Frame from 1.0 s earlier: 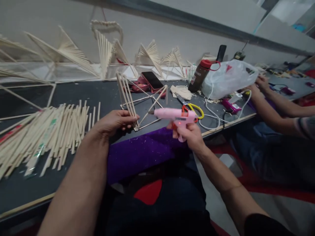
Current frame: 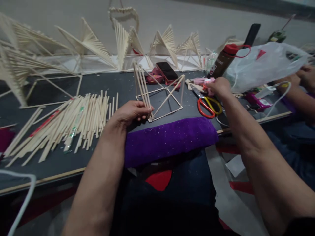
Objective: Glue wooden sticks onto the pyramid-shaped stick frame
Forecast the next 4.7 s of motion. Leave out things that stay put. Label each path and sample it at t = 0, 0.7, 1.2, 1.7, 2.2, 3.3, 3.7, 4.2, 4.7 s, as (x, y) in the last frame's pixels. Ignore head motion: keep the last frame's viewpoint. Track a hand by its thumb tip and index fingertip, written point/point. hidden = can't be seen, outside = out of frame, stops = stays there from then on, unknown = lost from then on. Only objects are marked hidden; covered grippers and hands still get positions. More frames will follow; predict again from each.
left hand: (153, 111)/(152, 112) (154, 111)/(153, 112) (154, 110)/(154, 112) (153, 110)/(153, 112) (154, 111)/(153, 112) (151, 107)/(150, 109) (151, 106)/(150, 109) (152, 107)/(152, 107) (154, 106)/(154, 103)
right hand: (208, 81)/(211, 86) (161, 114)/(161, 117) (156, 111)/(158, 114) (156, 111)/(157, 114) (157, 111)/(156, 114) (158, 70)/(161, 70) outside/(170, 15) outside unknown

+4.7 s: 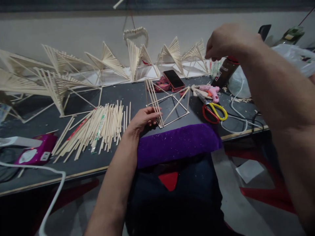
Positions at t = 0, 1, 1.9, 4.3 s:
pyramid-shaped stick frame: (166, 104) (166, 103) (161, 107) (159, 106)
left hand: (162, 115)/(162, 110) (161, 115)/(161, 115) (150, 110)/(150, 109) (155, 110)/(148, 100)

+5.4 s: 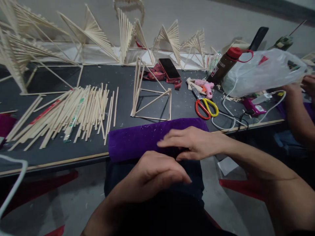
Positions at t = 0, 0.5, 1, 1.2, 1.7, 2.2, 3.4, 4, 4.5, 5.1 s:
left hand: (179, 172)/(187, 185) (140, 180)/(146, 191) (184, 176)/(179, 181) (158, 189)/(151, 202) (144, 158)/(147, 169) (135, 135)/(141, 139) (138, 132)/(144, 133) (138, 134)/(157, 125) (134, 129)/(150, 126) (161, 166)/(164, 157)
right hand: (179, 158)/(164, 148) (242, 69)/(239, 72) (179, 186)/(176, 194) (191, 124)/(188, 130) (180, 128)/(174, 123) (151, 129)/(151, 129) (169, 130)/(171, 132) (156, 132)/(158, 134) (164, 134)/(166, 137) (152, 166)/(155, 159)

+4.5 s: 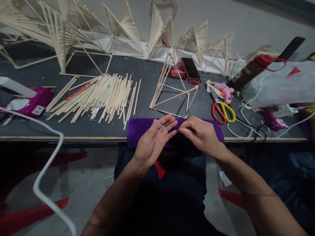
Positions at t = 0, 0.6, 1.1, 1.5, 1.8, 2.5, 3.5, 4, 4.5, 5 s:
left hand: (157, 118)/(171, 117) (180, 156)/(182, 149) (184, 173)/(188, 153) (161, 183)/(160, 194) (171, 136)/(175, 130) (141, 139)/(140, 144) (156, 154)/(160, 161) (162, 139)/(173, 135) (151, 147)/(145, 145) (159, 136)/(165, 133)
right hand: (184, 127)/(185, 131) (175, 152)/(176, 148) (186, 168)/(184, 168) (200, 127)/(201, 132) (184, 133)/(183, 135) (178, 153)/(177, 151) (187, 138)/(185, 140) (172, 137)/(174, 137) unknown

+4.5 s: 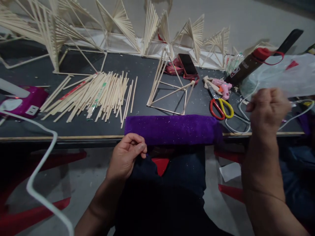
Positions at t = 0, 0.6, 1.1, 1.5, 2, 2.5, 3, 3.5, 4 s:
left hand: (149, 144)/(143, 142) (157, 133)/(163, 130) (161, 135)/(169, 131) (167, 142)/(170, 141) (166, 162)/(170, 168) (176, 142)/(180, 154) (179, 147)/(176, 155) (172, 170)/(162, 163) (172, 147)/(171, 158)

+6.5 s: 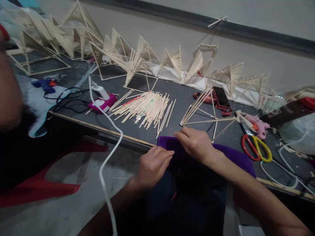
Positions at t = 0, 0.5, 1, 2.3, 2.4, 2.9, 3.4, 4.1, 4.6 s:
wooden stick: (171, 113) (171, 113) (171, 113) (171, 113) (171, 113) hidden hidden hidden (228, 89)
left hand: (170, 157)/(175, 154) (181, 161)/(185, 154) (184, 158)/(186, 146) (183, 159)/(186, 148) (183, 159)/(186, 148) (183, 159)/(186, 148) (183, 158)/(185, 149) (181, 155)/(186, 147) (183, 160)/(187, 144)
right hand: (179, 136)/(177, 137) (161, 131)/(160, 130) (163, 128)/(162, 128) (168, 126)/(168, 127) (166, 126)/(164, 127) (161, 126)/(160, 126) (163, 129)/(162, 129) (159, 131)/(159, 131) (248, 79)/(260, 64)

